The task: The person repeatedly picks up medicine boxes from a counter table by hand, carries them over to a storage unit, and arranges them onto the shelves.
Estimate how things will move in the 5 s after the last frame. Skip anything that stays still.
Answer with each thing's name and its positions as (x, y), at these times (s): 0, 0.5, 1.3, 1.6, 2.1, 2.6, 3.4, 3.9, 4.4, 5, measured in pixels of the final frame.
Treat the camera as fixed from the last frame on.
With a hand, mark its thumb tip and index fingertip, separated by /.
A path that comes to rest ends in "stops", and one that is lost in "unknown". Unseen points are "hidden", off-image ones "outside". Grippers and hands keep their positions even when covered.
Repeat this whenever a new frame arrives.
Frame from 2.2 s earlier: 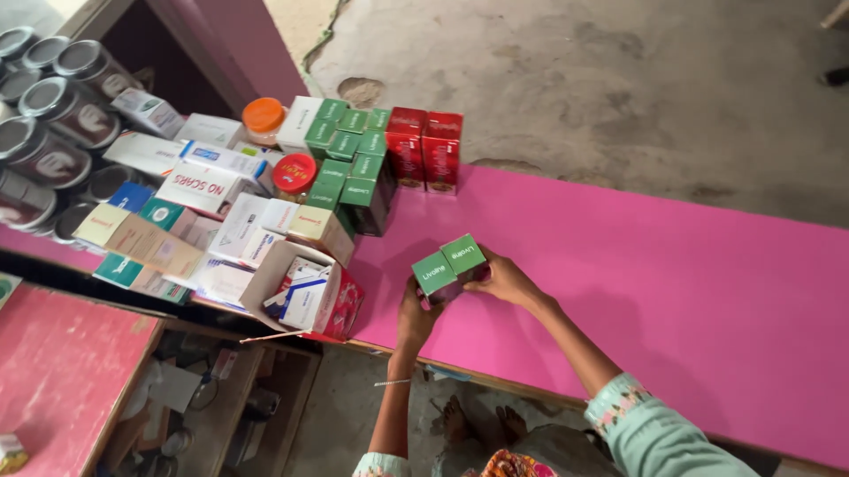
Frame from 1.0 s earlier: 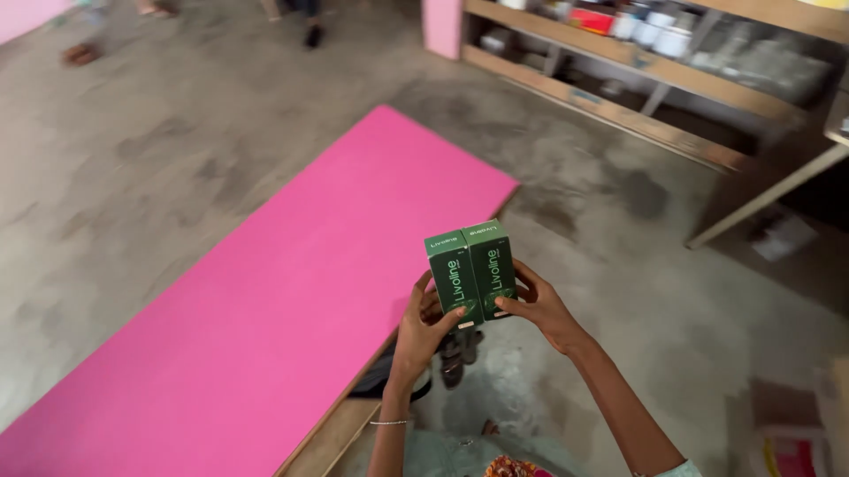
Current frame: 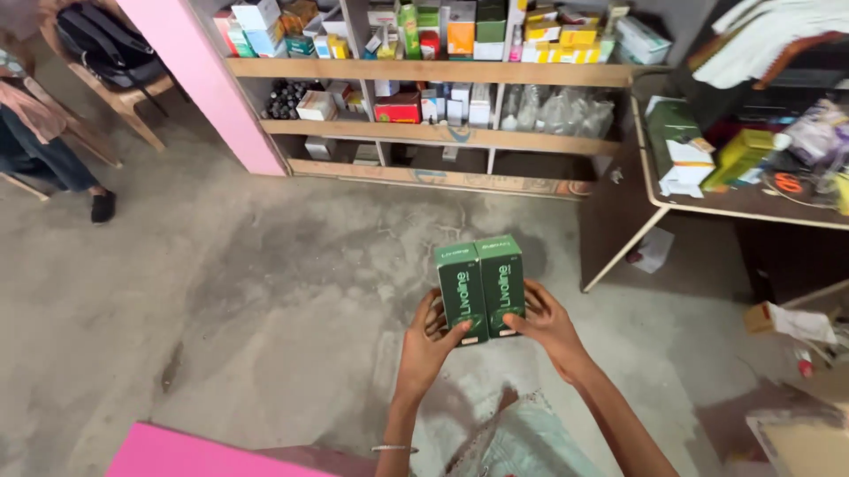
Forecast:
green Livoline box: (462, 293) (392, 125) (266, 23) outside outside outside outside outside outside outside
green Livoline box: (501, 285) (424, 120) (299, 27) outside outside outside outside outside outside outside
left hand: (467, 324)/(441, 287) (399, 141)/(379, 130) (269, 39)/(246, 19) outside outside outside outside outside outside outside
right hand: (505, 318)/(512, 281) (429, 136)/(434, 119) (298, 45)/(309, 25) (275, 6)/outside outside outside outside outside outside outside

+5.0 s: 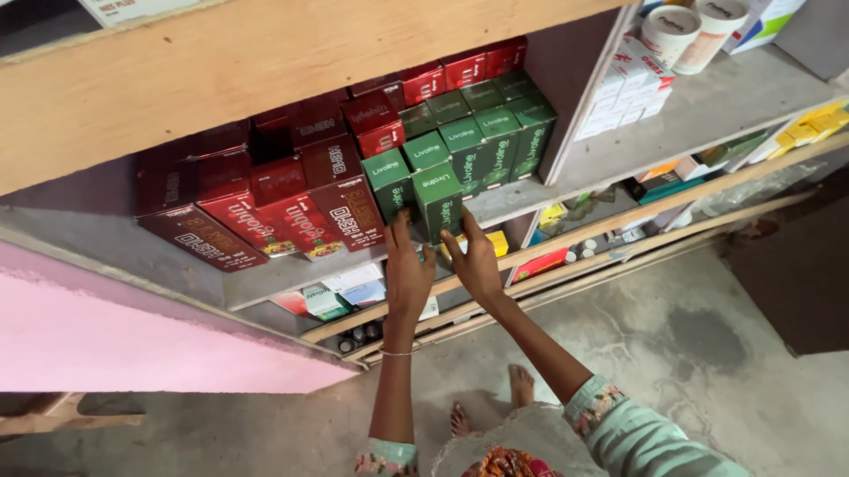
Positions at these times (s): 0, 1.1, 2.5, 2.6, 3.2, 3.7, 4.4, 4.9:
left hand: (428, 245)/(402, 208) (824, 382)/(832, 348) unknown
right hand: (442, 233)/(458, 204) outside unknown

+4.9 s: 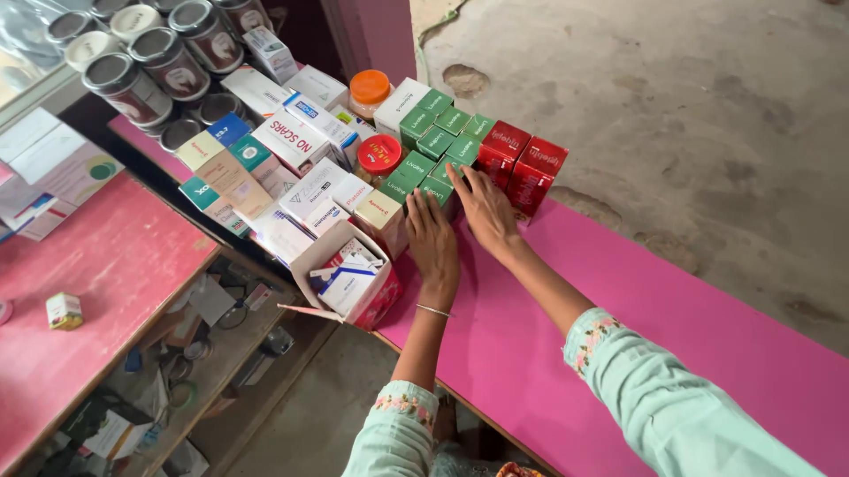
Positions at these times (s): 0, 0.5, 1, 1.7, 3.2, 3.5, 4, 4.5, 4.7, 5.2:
green Livoline box: (435, 195) (452, 221) (464, 300) (609, 476) hidden hidden hidden hidden hidden hidden
green Livoline box: (448, 174) (463, 197) (506, 297) outside hidden hidden hidden hidden hidden hidden
left hand: (438, 219)/(427, 192) (451, 241)/(440, 210) (471, 329)/(446, 277) (573, 470)/(576, 404) outside outside outside outside outside outside
right hand: (475, 196)/(452, 160) (483, 197)/(468, 184) (499, 329)/(530, 259) outside/(650, 450) outside outside outside outside outside unknown

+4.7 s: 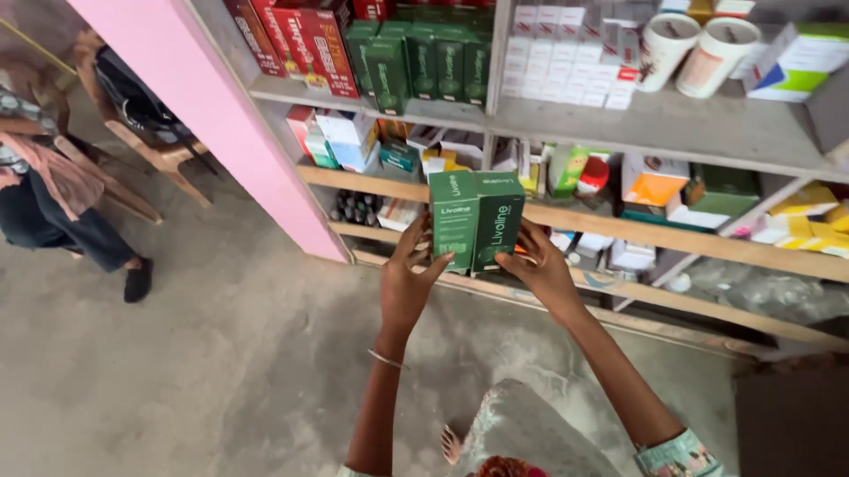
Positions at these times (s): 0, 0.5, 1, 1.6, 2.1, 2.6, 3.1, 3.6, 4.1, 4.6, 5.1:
green Livoline box: (454, 220) (416, 87) (405, 53) (411, 61) (405, 68) (405, 68) (405, 68) hidden hidden hidden hidden
green Livoline box: (499, 220) (452, 97) (435, 60) (438, 63) (432, 69) (432, 69) (432, 69) hidden hidden hidden hidden
left hand: (452, 255)/(425, 212) (421, 139)/(406, 110) (414, 122)/(397, 102) (416, 135)/(420, 120) (411, 133)/(416, 127) (418, 138)/(425, 134) (553, 253)/(562, 231) outside outside unknown
right hand: (498, 257)/(512, 215) (458, 151)/(481, 122) (447, 129)/(466, 107) (450, 130)/(474, 108) (447, 134)/(477, 103) (459, 158)/(491, 129) (568, 278)/(607, 267) outside outside unknown

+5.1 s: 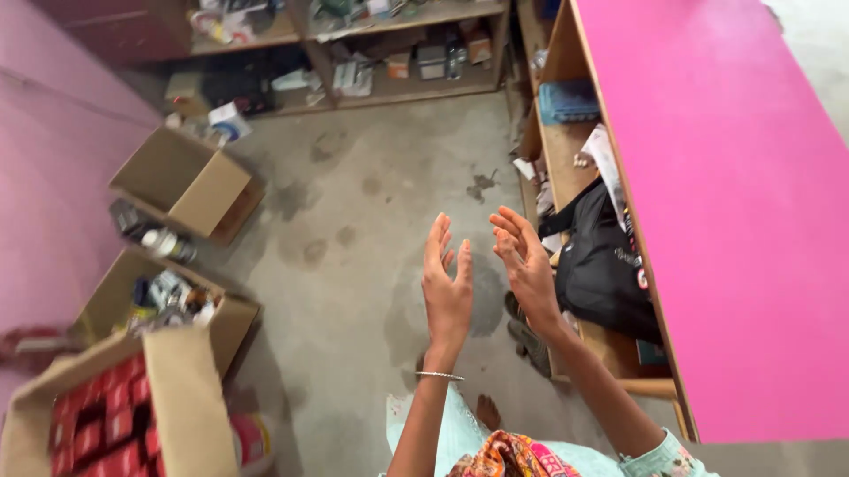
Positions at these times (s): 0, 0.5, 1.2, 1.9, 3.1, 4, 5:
green Livoline box: hidden hidden outside outside (658, 2) (647, 66) (625, 225)
green Livoline box: hidden hidden outside outside outside (647, 88) (592, 230)
left hand: (466, 245)/(440, 214) (567, 97)/(556, 74) outside outside (628, 56)/(655, 25) (606, 106)/(640, 110) (576, 242)/(624, 276)
right hand: (503, 236)/(504, 210) (588, 104)/(596, 96) outside outside (641, 72)/(688, 49) (599, 138)/(630, 169) (541, 256)/(545, 320)

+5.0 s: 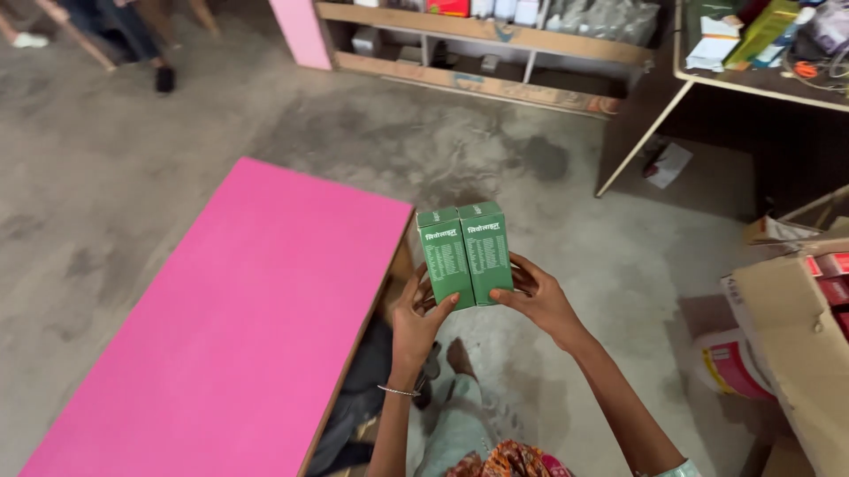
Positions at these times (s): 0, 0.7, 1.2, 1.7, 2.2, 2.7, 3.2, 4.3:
green Livoline box: (446, 258) (493, 68) outside outside outside outside outside outside
green Livoline box: (487, 252) (523, 60) outside outside outside outside stops
left hand: (456, 296)/(429, 260) (495, 109)/(476, 97) (470, 28)/(450, 18) outside outside outside outside outside
right hand: (493, 293)/(502, 254) (524, 105)/(532, 88) (494, 26)/(497, 16) outside outside outside outside outside

